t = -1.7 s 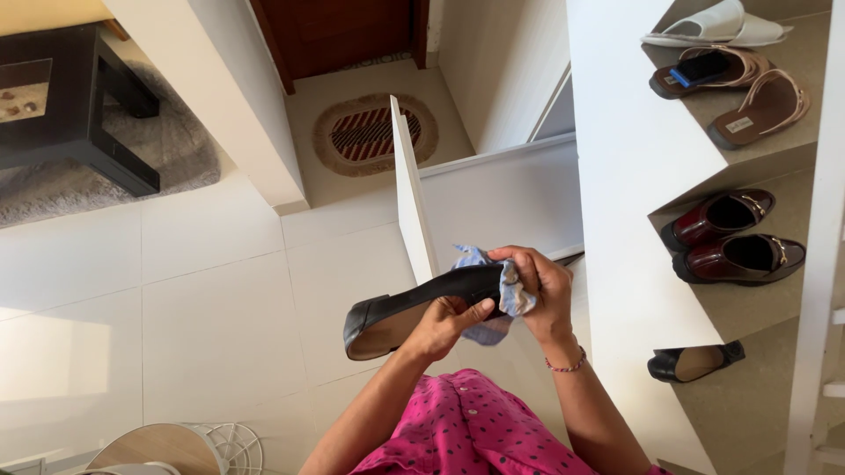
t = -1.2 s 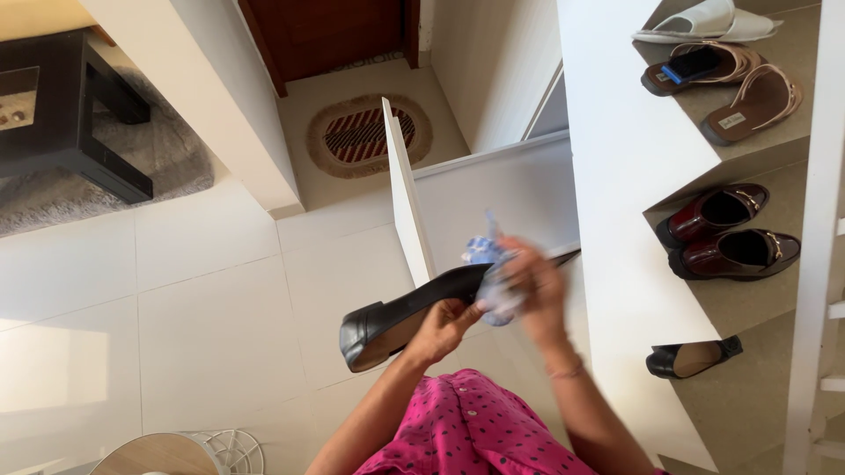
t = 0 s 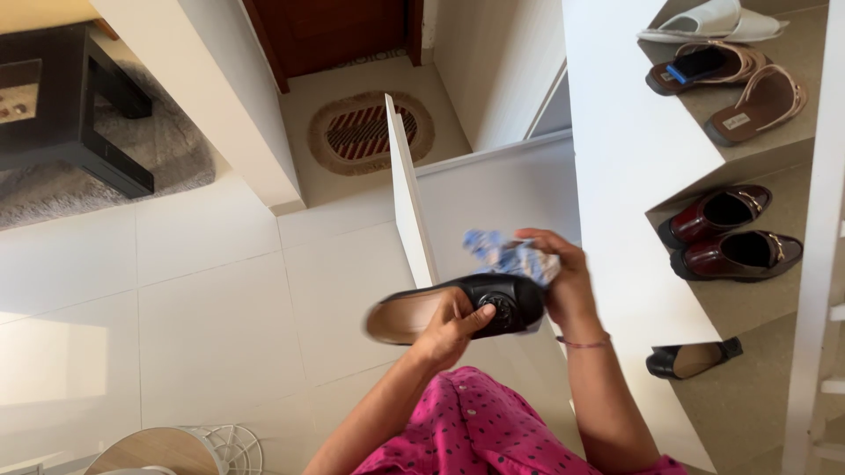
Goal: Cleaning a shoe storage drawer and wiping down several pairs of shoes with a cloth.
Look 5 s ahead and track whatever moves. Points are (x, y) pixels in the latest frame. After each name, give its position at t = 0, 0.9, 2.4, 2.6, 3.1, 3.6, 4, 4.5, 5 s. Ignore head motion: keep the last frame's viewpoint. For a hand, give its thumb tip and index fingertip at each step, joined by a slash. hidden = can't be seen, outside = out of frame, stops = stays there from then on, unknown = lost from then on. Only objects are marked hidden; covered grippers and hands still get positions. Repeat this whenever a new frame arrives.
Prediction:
black flat shoe: (453, 309) (453, 307) (484, 321) (487, 331) (474, 289) (482, 281) (495, 280) (492, 249) (455, 262)
blue patterned cloth: (515, 260) (529, 276) (501, 280) (499, 272) (530, 299) (522, 362) (522, 357) (526, 309) (493, 291)
left hand: (492, 309)/(475, 323) (503, 313)/(483, 323) (509, 385)/(499, 355) (504, 396)/(496, 366) (497, 369)/(484, 334) (491, 357)/(490, 335) (496, 347)/(501, 317) (469, 320)/(460, 295) (471, 342)/(456, 327)
right hand: (534, 242)/(516, 243) (526, 257)/(509, 252) (485, 280)/(475, 246) (494, 269)/(480, 246) (547, 281)/(529, 261) (499, 300)/(507, 306) (509, 308)/(513, 314) (507, 260)/(512, 263) (470, 270)/(474, 270)

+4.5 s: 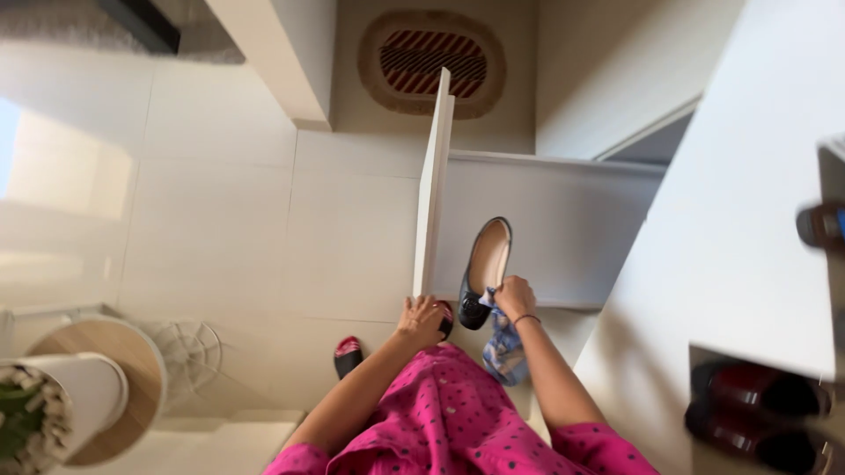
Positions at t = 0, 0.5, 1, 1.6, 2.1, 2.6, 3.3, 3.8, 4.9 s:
black flat shoe: (485, 272) (443, 272) (442, 256) (417, 301) stops
black flat shoe: outside outside outside outside outside outside outside (571, 395) (508, 309)
blue patterned cloth: (503, 340) (475, 310) (483, 294) (459, 308) (471, 353) (511, 427) (507, 432) (529, 459) (511, 355)
left hand: (443, 338)/(440, 309) (440, 360)/(428, 340) (449, 349)/(438, 332) (440, 352)/(429, 330) (436, 356)/(435, 333) (460, 415)/(466, 389) (453, 423)/(461, 400) (458, 410)/(463, 387) (476, 348)/(479, 287)
right hand: (497, 286)/(501, 289) (456, 282)/(460, 283) (457, 267)/(457, 268) (443, 288)/(445, 279) (485, 325)/(478, 321) (545, 411)/(541, 401) (548, 412)/(538, 407) (529, 411)/(549, 398) (553, 327)/(543, 318)

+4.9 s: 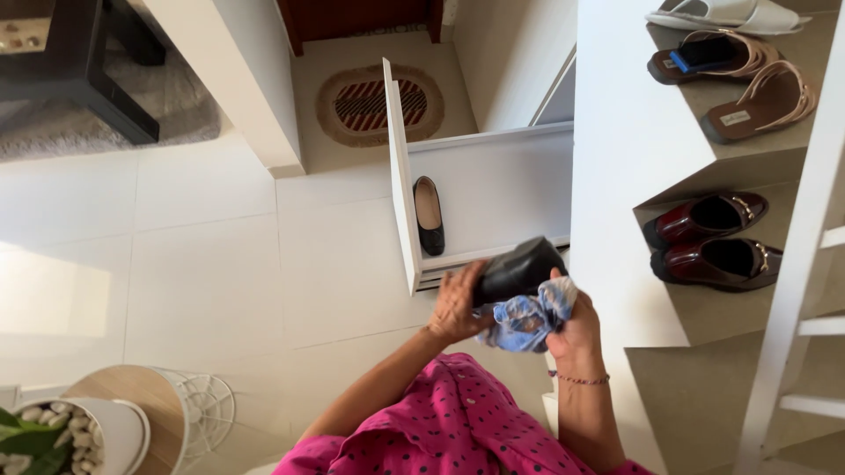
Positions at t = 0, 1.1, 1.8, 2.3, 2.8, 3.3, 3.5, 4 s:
black flat shoe: (515, 273) (465, 248) (474, 244) (437, 258) (452, 288) (465, 304) (452, 299) (463, 304)
blue patterned cloth: (528, 317) (493, 344) (504, 343) (506, 331) (508, 268) (551, 255) (545, 251) (561, 271)
left hand: (493, 318)/(483, 258) (431, 229)/(435, 228) (412, 232)/(434, 211) (418, 225)/(433, 209) (495, 264)/(497, 265) (504, 280)/(485, 317) (500, 274)/(481, 302) (515, 293)/(499, 312)
right hand: (562, 281)/(551, 275) (537, 294)/(524, 290) (559, 306)/(543, 296) (560, 296)/(537, 291) (522, 259)/(519, 228) (567, 221)/(554, 209) (558, 251)/(553, 230) (579, 241)/(577, 216)

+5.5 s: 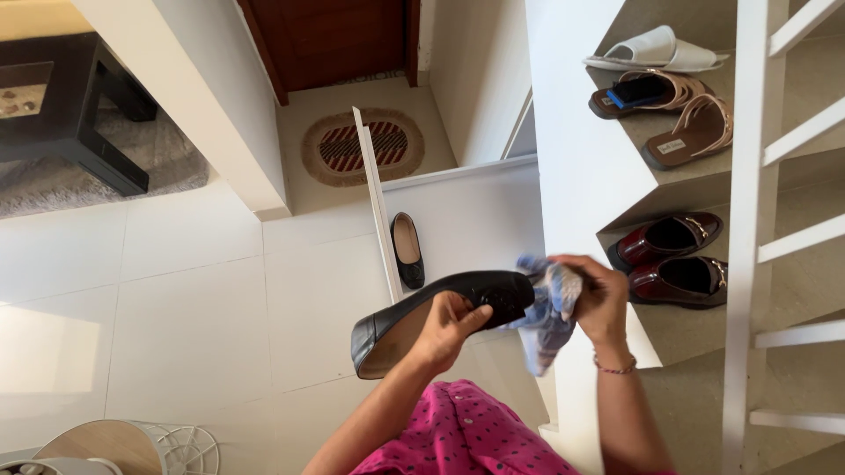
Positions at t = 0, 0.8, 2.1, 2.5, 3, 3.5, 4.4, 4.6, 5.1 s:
black flat shoe: (440, 317) (426, 298) (425, 297) (426, 295) (435, 279) (426, 283) (440, 289) (453, 294) (462, 298)
blue patterned cloth: (549, 303) (518, 336) (479, 266) (457, 284) (471, 293) (568, 311) (477, 295) (501, 274) (505, 271)
left hand: (492, 309)/(486, 320) (438, 270)/(421, 287) (477, 288)/(455, 298) (451, 269)/(444, 290) (451, 258)/(453, 268) (445, 263)/(430, 282) (452, 260)/(464, 271) (460, 261)/(463, 271) (458, 263)/(460, 277)
right hand: (548, 285)/(545, 262) (540, 305)/(534, 290) (499, 276)/(499, 251) (469, 309)/(471, 283) (475, 335)/(480, 302) (622, 314)/(601, 295) (486, 280)/(491, 278) (517, 240)/(517, 246) (519, 235)/(522, 243)

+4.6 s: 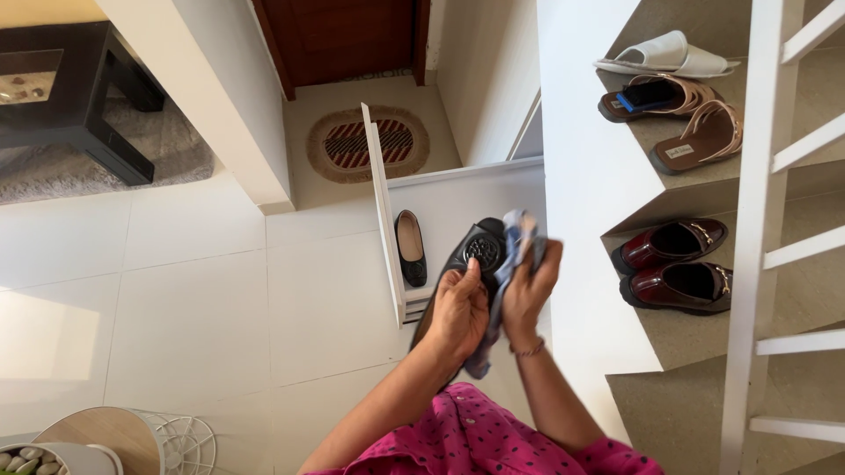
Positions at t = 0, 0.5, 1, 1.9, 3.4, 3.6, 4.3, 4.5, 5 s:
black flat shoe: (459, 293) (467, 297) (464, 291) (439, 301) (484, 266) (479, 266) (485, 266) (495, 280) (492, 285)
blue patterned cloth: (508, 277) (513, 274) (510, 286) (525, 262) (495, 299) (473, 322) (490, 310) (523, 269) (518, 272)
left hand: (469, 260)/(472, 271) (467, 263)/(468, 276) (464, 262)/(467, 276) (499, 285)/(480, 302) (482, 329)/(482, 289) (473, 329)/(473, 298) (474, 330)/(479, 304) (479, 336)/(494, 301) (473, 342)/(490, 319)
right hand: (528, 245)/(527, 251) (530, 239)/(533, 248) (528, 252)/(529, 255) (541, 209)/(544, 211) (502, 262)/(507, 260) (480, 298)/(484, 296) (490, 278)/(498, 276) (515, 226)/(519, 223) (518, 221)/(520, 216)

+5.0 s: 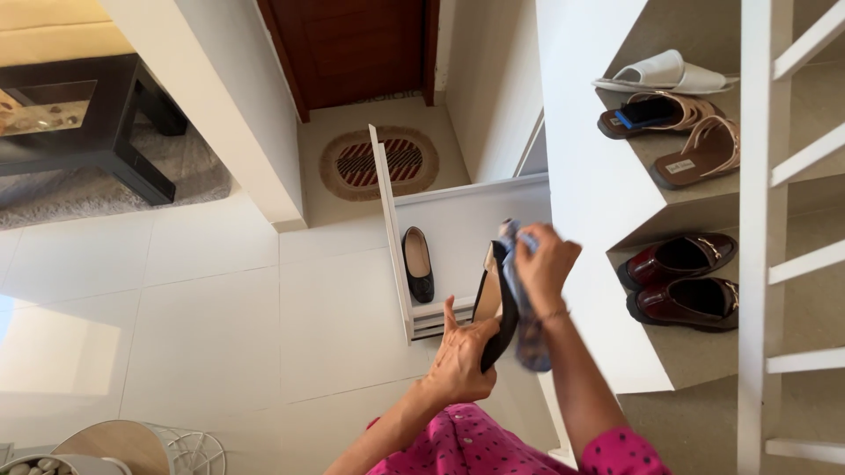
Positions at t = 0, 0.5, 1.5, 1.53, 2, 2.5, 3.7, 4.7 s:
black flat shoe: (495, 305) (502, 284) (461, 315) (460, 318) (438, 315) (435, 318) (454, 293) (420, 328)
blue patterned cloth: (523, 290) (539, 252) (486, 288) (471, 286) (470, 311) (465, 319) (479, 311) (473, 327)
left hand: (479, 364)/(495, 339) (469, 357)/(486, 333) (457, 275)/(469, 281) (455, 276)/(468, 277) (454, 284)/(468, 288) (450, 285)/(465, 286) (435, 269)/(456, 281) (459, 295)/(451, 287)
right hand: (520, 238)/(522, 234) (554, 227)/(538, 210) (482, 282)/(494, 257) (475, 289)/(485, 261) (472, 273)/(471, 244) (472, 268)/(472, 239) (451, 328)/(448, 297) (475, 273)/(463, 262)

